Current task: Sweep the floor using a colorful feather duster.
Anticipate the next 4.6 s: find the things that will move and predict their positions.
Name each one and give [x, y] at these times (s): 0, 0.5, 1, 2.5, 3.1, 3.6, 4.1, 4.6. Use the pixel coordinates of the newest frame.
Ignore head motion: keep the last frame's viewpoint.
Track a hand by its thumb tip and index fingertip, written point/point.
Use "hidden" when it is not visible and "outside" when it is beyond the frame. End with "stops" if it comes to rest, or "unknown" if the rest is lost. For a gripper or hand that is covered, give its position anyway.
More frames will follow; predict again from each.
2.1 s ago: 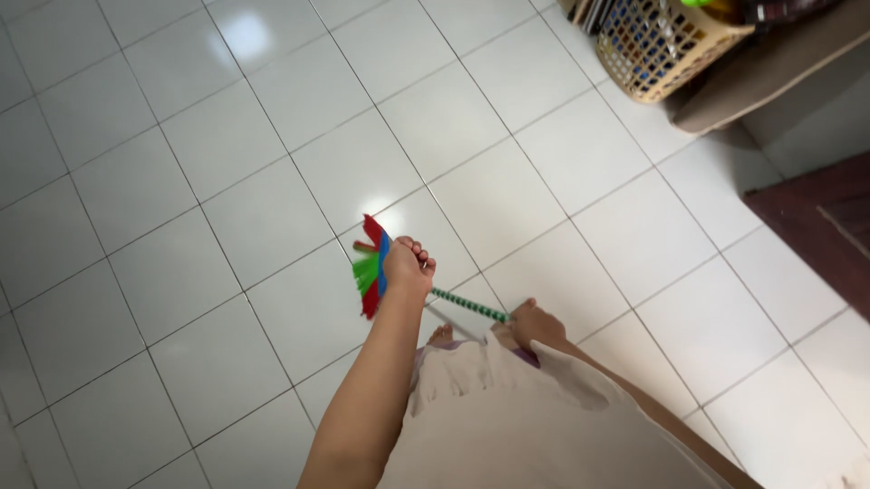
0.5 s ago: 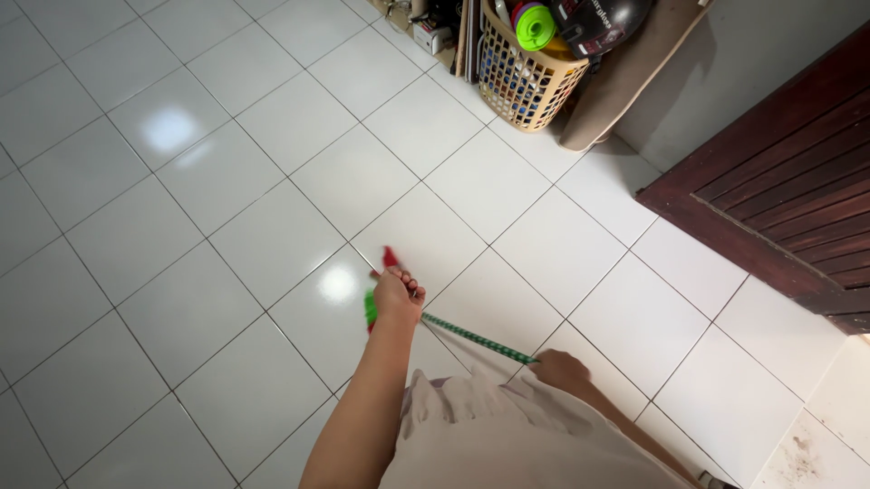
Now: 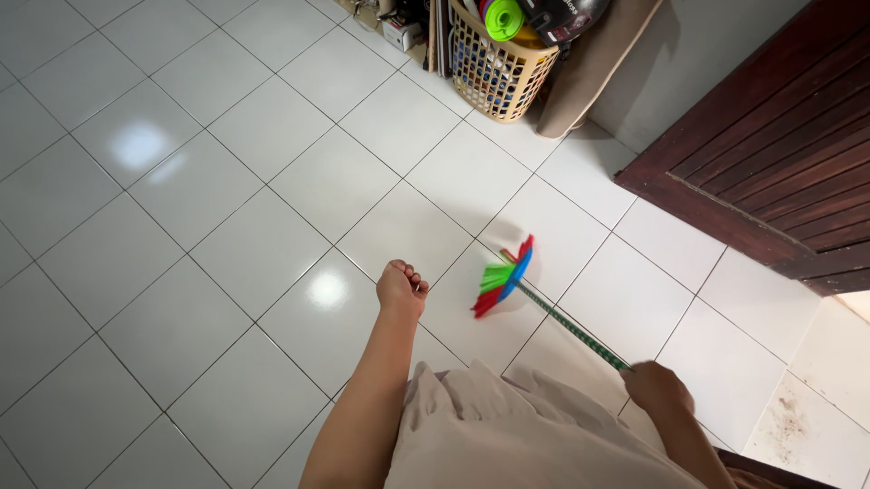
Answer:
colorful broom with green striped handle: [514, 278] [372, 312] [531, 324] [658, 338] [665, 382] [630, 289] [565, 306] [637, 253]
left hand: [404, 274]/[402, 270] [405, 282]/[403, 279] [425, 295]/[423, 289] [524, 328]/[524, 323] [542, 336]/[543, 331] [560, 325]/[560, 321] [532, 287]/[531, 283] [557, 242]/[557, 237]
right hand: [622, 371]/[628, 382] [515, 377]/[521, 381] [656, 459]/[662, 464] outside outside [722, 463]/[722, 466] [664, 436]/[668, 445] [718, 386]/[719, 399]

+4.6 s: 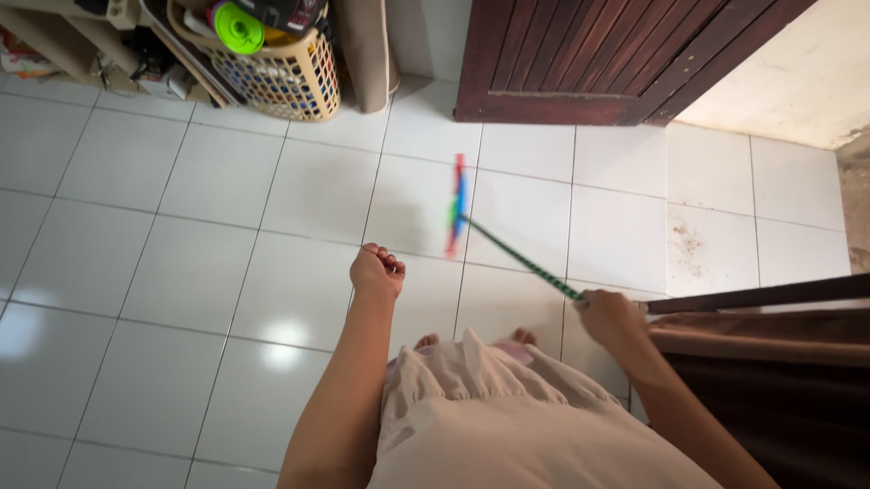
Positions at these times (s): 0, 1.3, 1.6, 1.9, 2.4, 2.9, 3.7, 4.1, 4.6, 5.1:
colorful broom with green striped handle: [461, 216] [586, 179] [554, 160] [438, 225] [467, 167] [590, 139] [539, 181] [565, 209] [613, 178] [586, 254]
left hand: [379, 253]/[374, 250] [467, 211]/[464, 208] [477, 213]/[473, 209] [471, 216]/[467, 213] [461, 220]/[458, 218] [502, 212]/[501, 208] [506, 209]/[502, 205] [498, 216]/[495, 210] [523, 219]/[520, 212] [559, 219]/[558, 212]
right hand: [577, 301]/[586, 309] [674, 258]/[682, 278] [646, 269]/[649, 281] [561, 292]/[567, 297] [560, 211]/[570, 217] [667, 220]/[679, 241] [625, 284]/[624, 293] [667, 302]/[675, 309] [696, 300]/[707, 299] [719, 348]/[728, 347]

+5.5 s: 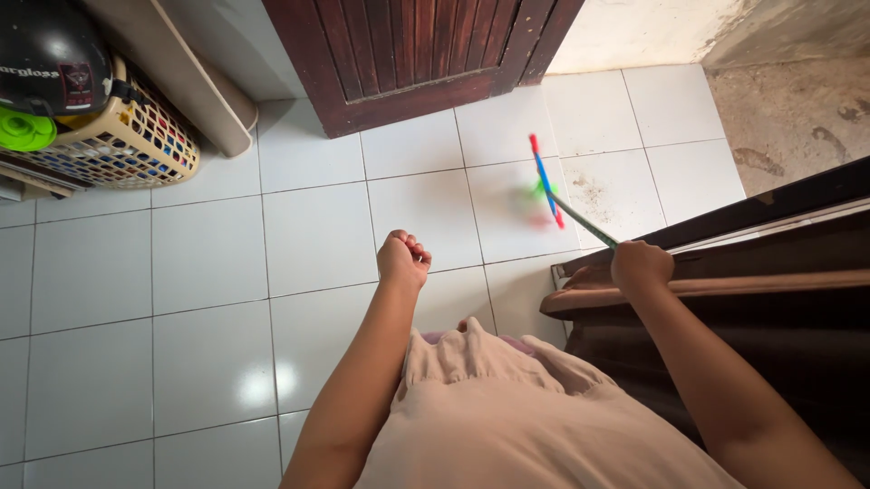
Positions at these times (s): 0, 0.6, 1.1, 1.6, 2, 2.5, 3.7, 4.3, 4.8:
colorful broom with green striped handle: [551, 194] [492, 215] [571, 132] [496, 175] [606, 120] [493, 196] [586, 221] [471, 227] [528, 152]
left hand: [408, 246]/[402, 239] [426, 237]/[419, 235] [423, 242]/[417, 238] [421, 234]/[414, 229] [415, 232]/[409, 229] [425, 229]/[419, 224] [434, 237]/[428, 231] [423, 240]/[416, 234] [405, 250]/[398, 243]
right hand: [626, 263]/[631, 269] [607, 261]/[626, 264] [648, 201]/[656, 207] [595, 225]/[608, 237] [648, 179]/[654, 185] [601, 225]/[621, 235] [672, 234]/[679, 238] [602, 266]/[626, 269] [623, 256]/[637, 261]

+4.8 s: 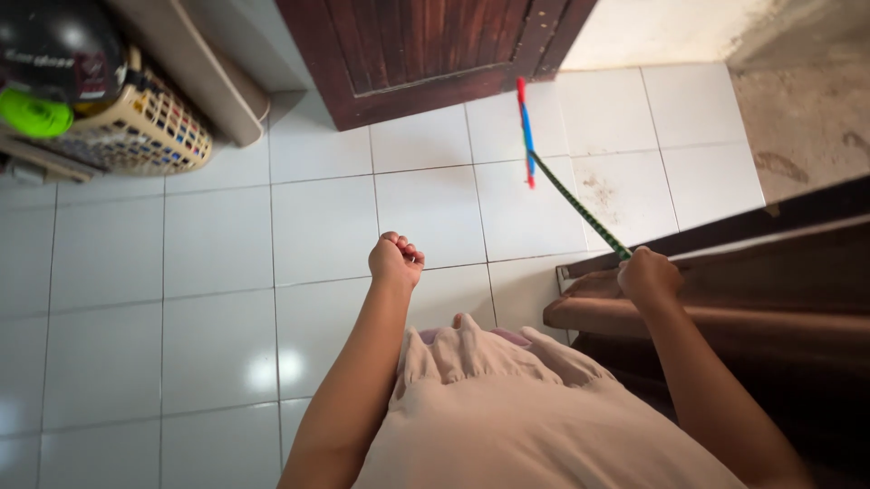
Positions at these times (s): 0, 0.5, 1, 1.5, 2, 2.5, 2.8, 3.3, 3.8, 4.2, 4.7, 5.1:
colorful broom with green striped handle: [530, 152] [493, 235] [527, 339] [521, 372] [554, 236] [537, 274] [600, 224] [533, 231] [591, 187] [617, 222] [536, 261] [565, 377]
left hand: [400, 247]/[392, 240] [403, 244]/[399, 235] [447, 268]/[447, 260] [448, 276]/[449, 267] [439, 261]/[439, 252] [455, 266]/[456, 257] [447, 264]/[449, 255] [439, 257]/[437, 248] [439, 262]/[438, 254] [445, 269]/[445, 262] [483, 294]/[484, 286] [516, 327]/[519, 321]
right hand: [623, 262]/[637, 267] [581, 367]/[587, 369] outside [536, 450]/[535, 451] [551, 348]/[549, 357] [514, 364]/[511, 370] [552, 347]/[554, 355] [566, 321]/[567, 331] [592, 318]/[589, 323] [605, 341]/[600, 349] [607, 427]/[601, 427] outside

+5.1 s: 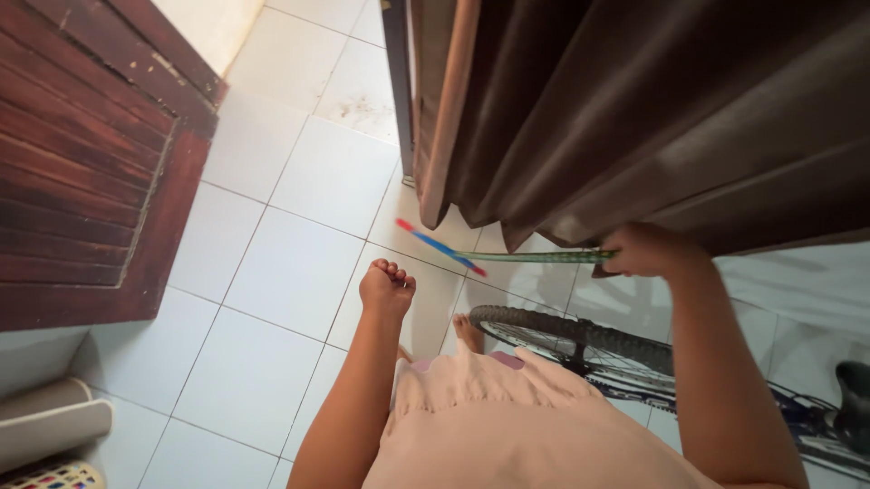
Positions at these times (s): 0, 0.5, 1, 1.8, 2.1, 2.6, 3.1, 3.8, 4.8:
colorful broom with green striped handle: [450, 253] [633, 299] [499, 269] [362, 208] [349, 208] [335, 213] [298, 195] [250, 176] [185, 354]
left hand: [389, 271]/[383, 267] [405, 268]/[400, 262] [377, 283]/[370, 278] [314, 326]/[304, 324] [306, 326]/[295, 325] [282, 338]/[268, 339] [259, 341]/[244, 345] [265, 337]/[253, 342] [258, 397]/[251, 409]
right hand: [610, 271]/[615, 267] [724, 314]/[746, 319] [575, 272]/[579, 270] [445, 252]/[451, 254] [442, 257]/[449, 259] [442, 265]/[452, 268] [406, 223]/[411, 227] [397, 185]/[400, 191] [340, 232]/[343, 236]

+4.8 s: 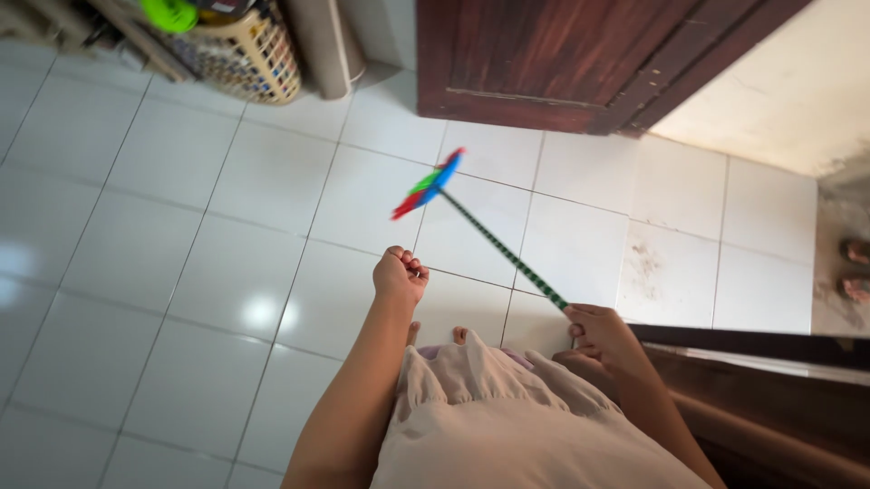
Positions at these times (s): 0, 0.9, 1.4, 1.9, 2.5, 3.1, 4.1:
colorful broom with green striped handle: [436, 187] [242, 341] outside outside outside outside outside
left hand: [405, 256]/[397, 255] [274, 376]/[266, 383] outside outside outside outside outside
right hand: [572, 312]/[564, 311] [421, 323]/[423, 321] [298, 450]/[311, 449] [281, 484]/[288, 472] [289, 399]/[305, 387] outside/[303, 484] outside

